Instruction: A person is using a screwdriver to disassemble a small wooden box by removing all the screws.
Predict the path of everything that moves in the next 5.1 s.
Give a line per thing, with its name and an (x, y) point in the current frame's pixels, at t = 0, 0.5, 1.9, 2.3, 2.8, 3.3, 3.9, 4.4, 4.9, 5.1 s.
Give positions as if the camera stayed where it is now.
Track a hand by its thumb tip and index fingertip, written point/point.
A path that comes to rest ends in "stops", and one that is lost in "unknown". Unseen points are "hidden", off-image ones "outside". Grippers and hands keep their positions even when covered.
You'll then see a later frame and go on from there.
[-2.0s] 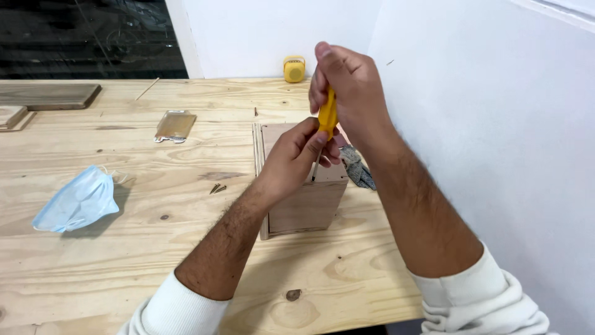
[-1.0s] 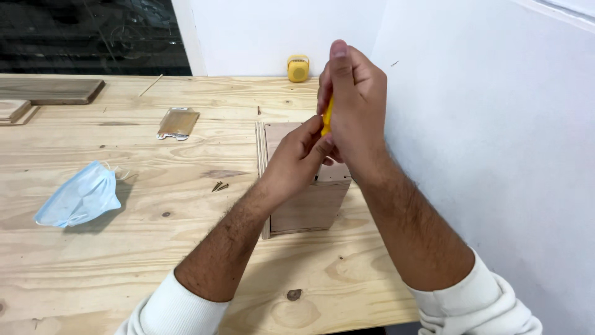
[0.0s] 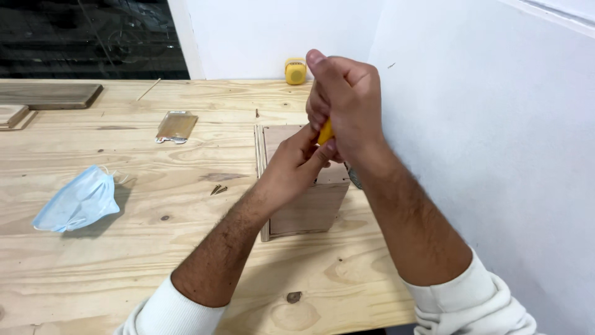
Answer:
yellow-handled screwdriver: (325, 133) (326, 137) (320, 122) (332, 124) (332, 125) (331, 122) (328, 123) (325, 123) (327, 120) (333, 123)
left hand: (333, 144)/(337, 144) (334, 143)/(343, 141) (323, 129)/(338, 125) (326, 128)/(343, 122) (326, 126)/(343, 122) (336, 129)/(331, 125) (324, 128)/(344, 127) (321, 124)/(338, 121) (330, 128)/(341, 126) (347, 136)/(334, 134)
right hand: (311, 51)/(334, 104) (318, 46)/(341, 104) (315, 84)/(327, 70) (332, 89)/(327, 64) (327, 93)/(333, 58) (322, 95)/(331, 57) (332, 100)/(335, 45) (334, 94)/(324, 60) (360, 96)/(344, 66) (321, 88)/(352, 70)

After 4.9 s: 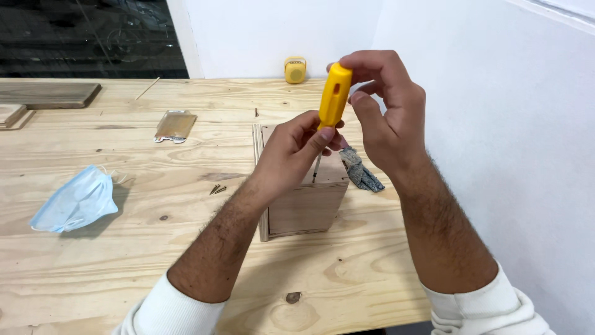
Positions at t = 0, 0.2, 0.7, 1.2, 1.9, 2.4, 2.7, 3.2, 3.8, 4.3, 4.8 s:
yellow-handled screwdriver: (328, 120) (334, 123) (335, 119) (330, 121) (334, 115) (361, 113) (410, 119) (391, 191) (380, 193) (376, 155) (303, 126)
small metal screw: (314, 181) (314, 180) (314, 179) (314, 179) (315, 178) (320, 176) (283, 143) hidden hidden hidden hidden
left hand: (331, 129)/(342, 127) (348, 136)/(335, 134) (332, 124)/(340, 122) (326, 123)/(345, 121) (337, 136)/(331, 127) (326, 181)/(317, 179) (289, 143)/(284, 146) (223, 193)/(221, 190) (201, 197)/(204, 195) (238, 177)/(239, 167) (284, 194)/(286, 175)
right hand: (361, 97)/(346, 67) (322, 89)/(354, 71) (329, 86)/(352, 68) (330, 90)/(340, 67) (310, 115)/(337, 60) (360, 89)/(389, 39) (429, 83)/(452, 52) (402, 163)/(406, 156) (388, 168)/(391, 162) (413, 124)/(418, 108) (311, 88)/(321, 65)

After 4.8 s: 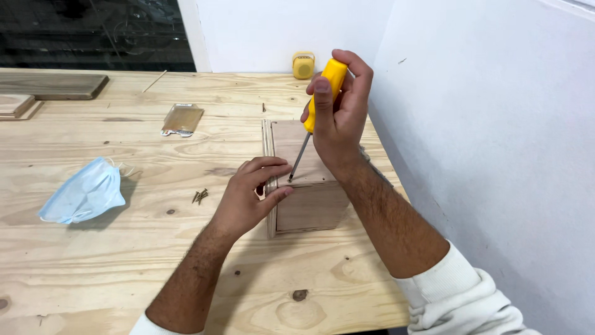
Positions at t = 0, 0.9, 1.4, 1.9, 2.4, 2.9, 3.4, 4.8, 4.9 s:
yellow-handled screwdriver: (313, 119) (295, 119) (297, 117) (291, 118) (296, 121) (293, 118) (293, 118) (299, 123) (297, 122)
left hand: (291, 189)/(293, 170) (278, 123)/(295, 117) (309, 124)/(309, 124) (300, 127)/(295, 123) (301, 128)/(305, 131) (308, 123)/(302, 120) (293, 124)/(298, 121) (290, 118)/(314, 124) (297, 125)/(311, 125)
right hand: (323, 80)/(333, 57) (302, 78)/(291, 58) (290, 76)/(292, 64) (277, 89)/(293, 49) (273, 96)/(298, 66) (277, 95)/(285, 54) (277, 94)/(283, 56) (296, 90)/(294, 67) (302, 88)/(290, 66)

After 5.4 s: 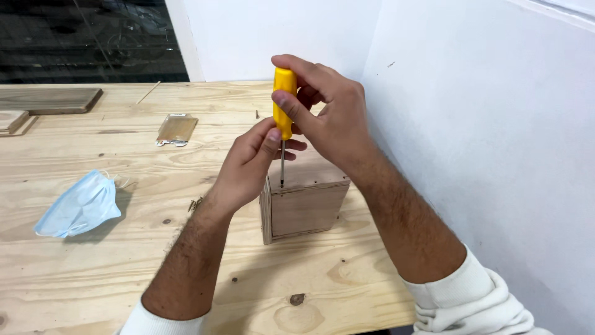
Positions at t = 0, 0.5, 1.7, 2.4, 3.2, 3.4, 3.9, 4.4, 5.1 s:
left hand: (280, 128)/(298, 127) (294, 134)/(299, 133) (290, 129)/(296, 135) (288, 130)/(303, 140) (280, 132)/(301, 153) (286, 124)/(290, 142) (286, 132)/(293, 137) (291, 127)/(297, 131) (289, 125)/(296, 134)
right hand: (277, 93)/(276, 64) (279, 60)/(279, 75) (262, 41)/(263, 88) (277, 33)/(297, 89) (254, 49)/(290, 96) (276, 37)/(269, 76) (260, 34)/(260, 84) (260, 32)/(279, 77) (286, 22)/(271, 75)

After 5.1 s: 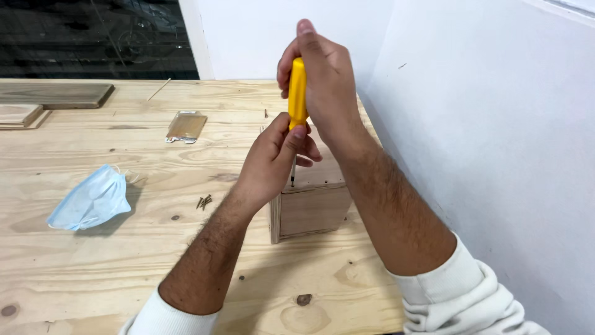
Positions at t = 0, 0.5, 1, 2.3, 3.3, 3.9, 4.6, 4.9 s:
yellow-handled screwdriver: (297, 120) (297, 121) (299, 121) (306, 123) (190, 170) (202, 203) stops
small metal screw: (293, 184) (293, 183) (292, 183) (292, 182) (294, 184) (388, 196) (382, 207) (381, 208)
left hand: (301, 125)/(308, 135) (309, 126)/(306, 129) (310, 128)/(312, 120) (321, 132)/(308, 128) (205, 168)/(199, 173) (214, 206)/(200, 197) (208, 205)/(197, 197) (206, 207)/(198, 202)
right hand: (303, 22)/(286, 75) (295, 31)/(293, 74) (281, 37)/(300, 87) (291, 86)/(295, 52) (291, 180)/(290, 177) (386, 195)/(389, 193) (377, 211)/(380, 204) (375, 209)/(379, 205)

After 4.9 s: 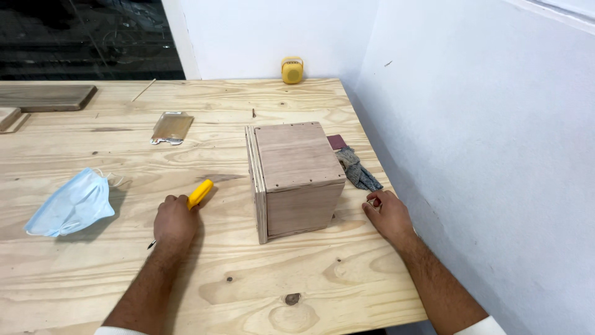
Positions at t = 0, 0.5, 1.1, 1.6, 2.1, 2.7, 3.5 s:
yellow-handled screwdriver: (189, 204) (196, 243) (298, 292) (365, 215) (358, 243) (286, 286) (344, 256)
left hand: (194, 208)/(186, 203) (206, 242)/(205, 242) (298, 295)/(302, 292) (363, 224)/(360, 216) (368, 248)/(370, 228) (305, 289)/(295, 289) (323, 252)/(318, 246)
right hand: (364, 205)/(368, 200) (365, 205)/(367, 202) (365, 206)/(367, 202) (387, 198)/(388, 195) (360, 223)/(374, 196) (359, 196)/(365, 199) (360, 220)/(348, 231)

